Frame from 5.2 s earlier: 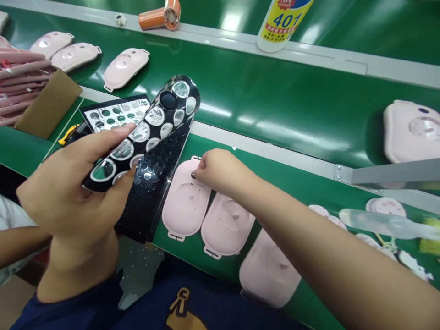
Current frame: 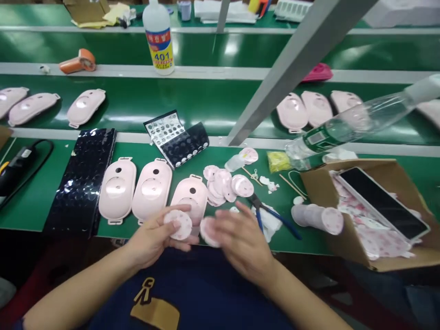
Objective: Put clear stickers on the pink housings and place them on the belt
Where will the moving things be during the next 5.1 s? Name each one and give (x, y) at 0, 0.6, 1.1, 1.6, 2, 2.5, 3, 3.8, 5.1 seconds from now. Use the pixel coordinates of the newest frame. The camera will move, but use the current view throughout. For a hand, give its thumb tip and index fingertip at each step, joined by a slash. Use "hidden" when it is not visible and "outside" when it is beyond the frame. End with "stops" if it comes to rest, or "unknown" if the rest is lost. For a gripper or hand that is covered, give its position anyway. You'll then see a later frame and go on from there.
round pink patterned disc: (178, 224) (136, 200) (139, 202) (141, 204) (146, 219) (107, 199) (106, 196) (113, 205) (89, 174)
round pink patterned disc: (210, 231) (189, 208) (189, 209) (189, 208) (182, 205) stops
round pink patterned disc: hidden hidden hidden hidden (161, 218) (151, 190) stops
round pink patterned disc: hidden hidden hidden hidden hidden hidden hidden (132, 204) (118, 189)
left hand: (184, 218)/(185, 206) (139, 199)/(144, 184) (139, 204)/(148, 186) (144, 206)/(153, 190) (152, 216)/(164, 210) (113, 196)/(118, 186) (113, 193)/(118, 184) (115, 197)/(128, 192) (86, 175)/(92, 163)
right hand: (217, 233)/(203, 230) (185, 245)/(184, 219) (194, 248)/(184, 216) (196, 237)/(184, 218) (171, 227)/(162, 224) (161, 195)/(151, 195) (166, 208)/(152, 194) (128, 205)/(124, 205) (144, 232)/(135, 232)

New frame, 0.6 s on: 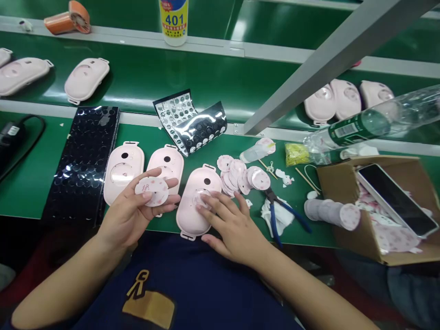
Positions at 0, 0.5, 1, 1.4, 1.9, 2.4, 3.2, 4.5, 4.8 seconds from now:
round pink patterned disc: (152, 191) (153, 192) (156, 195) (161, 211) (116, 187) (115, 185) (122, 194) (89, 158) (90, 155)
round pink patterned disc: hidden hidden hidden (178, 210) (161, 178) stops
round pink patterned disc: hidden hidden hidden hidden hidden hidden (143, 194) (123, 176) (123, 176)
left hand: (157, 189)/(158, 172) (156, 195)/(161, 175) (161, 197)/(167, 179) (171, 209)/(180, 201) (123, 184)/(126, 173) (123, 182)/(126, 171) (125, 185)/(138, 180) (85, 160)/(91, 146) (83, 154)/(93, 141)
right hand: (201, 237)/(198, 210) (208, 239)/(198, 207) (212, 229)/(198, 209) (191, 221)/(179, 216) (173, 184)/(162, 184) (178, 198)/(163, 183) (141, 196)/(136, 195) (159, 224)/(149, 225) (188, 224)/(172, 224)

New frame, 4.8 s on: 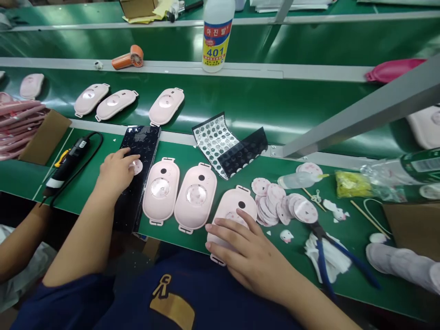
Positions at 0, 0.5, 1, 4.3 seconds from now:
pink oval housing: (161, 191) (165, 189) (163, 192) (269, 106)
pink oval housing: (195, 197) (195, 197) (189, 195) (265, 101)
pink oval housing: (232, 220) (233, 224) (213, 215) (305, 112)
pink oval housing: (91, 99) (91, 99) (91, 99) (180, 193)
pink oval housing: (166, 105) (166, 105) (166, 105) (212, 218)
round pink patterned disc: (235, 220) (234, 223) (218, 214) (309, 107)
round pink patterned disc: (197, 195) (197, 195) (189, 193) (266, 96)
round pink patterned disc: (160, 189) (163, 185) (164, 188) (269, 100)
small black round sticker: (164, 171) (164, 169) (166, 170) (240, 92)
left hand: (131, 166)/(138, 155) (166, 189)/(160, 171) (165, 192)/(151, 170) (179, 209)/(174, 190)
right hand: (226, 250)/(210, 247) (242, 236)/(260, 207) (228, 218)/(222, 211) (224, 239)/(222, 217)

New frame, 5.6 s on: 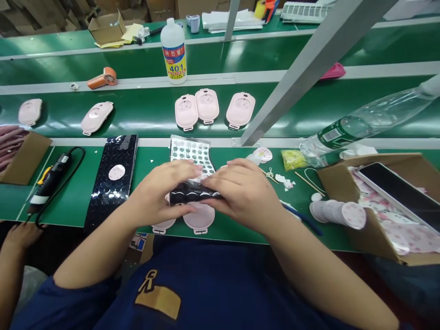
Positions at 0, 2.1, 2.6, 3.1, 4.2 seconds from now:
black sheet of round stickers: (192, 179) hidden hidden (136, 146) (146, 145)
right hand: (200, 199)/(199, 186) (202, 180)/(196, 182) (200, 179)/(195, 182) (199, 176)/(195, 171) unknown

